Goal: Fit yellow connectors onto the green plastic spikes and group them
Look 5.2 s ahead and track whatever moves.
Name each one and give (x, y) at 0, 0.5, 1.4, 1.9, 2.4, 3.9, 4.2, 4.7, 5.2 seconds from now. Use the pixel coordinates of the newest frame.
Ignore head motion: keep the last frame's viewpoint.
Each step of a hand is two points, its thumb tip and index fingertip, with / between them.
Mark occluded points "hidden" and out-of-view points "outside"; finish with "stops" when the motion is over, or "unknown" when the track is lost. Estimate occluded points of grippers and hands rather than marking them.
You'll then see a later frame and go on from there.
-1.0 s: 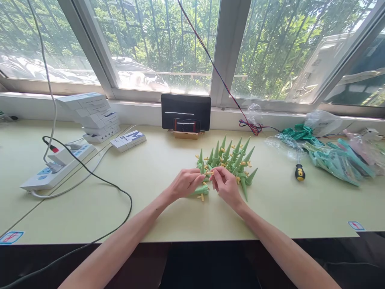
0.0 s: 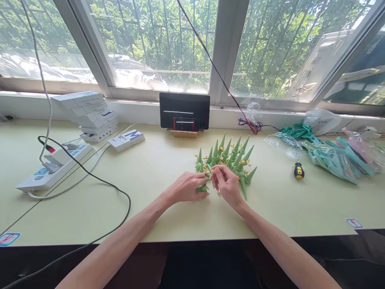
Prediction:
green plastic spike: (202, 189) (200, 183) (192, 180) (193, 182) (193, 183) stops
small yellow connector: (212, 171) (216, 170) (211, 172) (207, 175) (205, 177) (204, 179) stops
left hand: (206, 191)/(203, 189) (209, 186)/(205, 182) (200, 165)/(198, 166) (202, 167)/(198, 170) (203, 169)/(197, 171) (205, 171)/(200, 173) stops
right hand: (216, 169)/(212, 172) (220, 167)/(215, 171) (213, 173)/(211, 174) (209, 176)/(208, 175) (207, 178)/(205, 177) (205, 179)/(204, 181) (205, 178)/(205, 185) (205, 180)/(205, 185) (204, 181)/(205, 183)

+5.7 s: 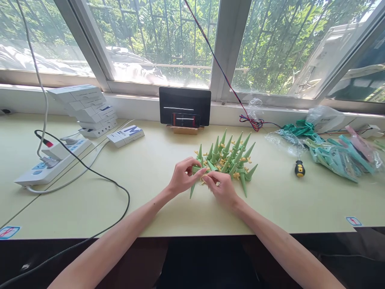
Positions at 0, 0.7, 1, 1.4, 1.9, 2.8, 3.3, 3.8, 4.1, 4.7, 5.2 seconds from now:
right hand: (204, 176)/(207, 186) (205, 176)/(206, 190) (210, 173)/(209, 188) (214, 169)/(211, 186) (207, 174)/(207, 170) (203, 178)/(206, 186) (205, 176)/(208, 189) (202, 178)/(204, 177) (204, 177)/(204, 182) (205, 174)/(207, 185) (203, 177)/(204, 181)

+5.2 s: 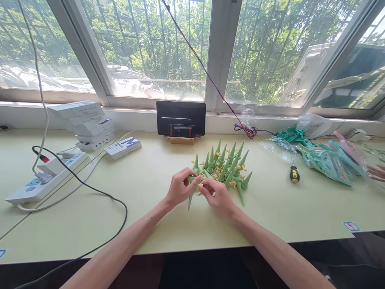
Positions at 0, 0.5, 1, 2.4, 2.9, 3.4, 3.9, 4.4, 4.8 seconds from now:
green plastic spike: (191, 192) (194, 192) (199, 188) (197, 185) stops
left hand: (200, 177)/(197, 181) (201, 179)/(199, 180) (204, 187)/(204, 174) stops
right hand: (200, 187)/(201, 192) (203, 184)/(208, 195) (207, 177)/(215, 192) (206, 181)/(213, 190) (207, 178)/(213, 192) (206, 176)/(216, 191) (208, 176)/(212, 191) stops

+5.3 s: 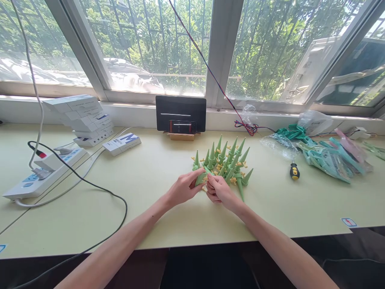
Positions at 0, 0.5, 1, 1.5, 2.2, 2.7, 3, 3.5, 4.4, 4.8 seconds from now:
green plastic spike: (199, 181) (200, 181) (200, 180) (204, 183) (183, 162) (188, 168) stops
small yellow connector: (206, 180) (206, 180) (206, 179) (208, 179) (187, 165) hidden hidden hidden hidden hidden
left hand: (202, 183)/(206, 173) (202, 183)/(206, 174) (204, 184)/(206, 172) (199, 181)/(207, 173) (188, 164)/(183, 170) (193, 169)/(186, 173) (187, 165)/(185, 162) (195, 183)/(198, 184) (195, 186)/(190, 190) (195, 187)/(189, 191)
right hand: (207, 172)/(216, 187) (205, 174)/(217, 187) (205, 173)/(216, 187) (208, 170)/(218, 187) (198, 187)/(206, 195) (199, 188)/(208, 195) (202, 183)/(207, 192) (206, 181)/(204, 183) (203, 188)/(199, 187) (201, 190)/(200, 191)

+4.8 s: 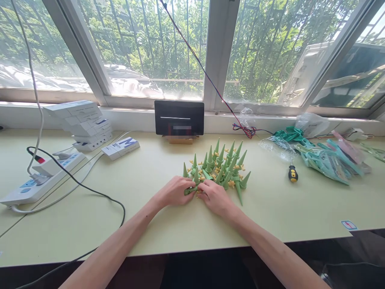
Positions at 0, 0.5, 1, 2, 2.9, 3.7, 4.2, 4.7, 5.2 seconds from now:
green plastic spike: (192, 190) (191, 188) (192, 181) (192, 185) (201, 190) stops
small yellow connector: (199, 192) (199, 193) (199, 194) (209, 175) (212, 175) (204, 180) stops
left hand: (193, 191)/(188, 195) (195, 188)/(196, 191) (197, 182)/(194, 180) (195, 176)/(189, 180) (202, 190)/(202, 188) (200, 188)/(206, 181) (200, 186)/(200, 181) (199, 185)/(199, 179) (199, 182)/(199, 176)
right hand: (200, 194)/(199, 194) (198, 196)/(200, 198) (199, 197)/(200, 197) (210, 177)/(208, 176) (214, 176)/(215, 178) (207, 181)/(207, 183) stops

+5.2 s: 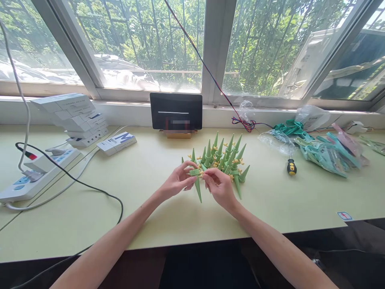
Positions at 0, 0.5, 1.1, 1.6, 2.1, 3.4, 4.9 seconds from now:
right hand: (205, 176)/(204, 177) (205, 175)/(205, 179) (203, 176)/(202, 175) (203, 179)/(199, 174) (202, 181)/(199, 176) (202, 179)/(205, 190) (203, 177)/(204, 185)

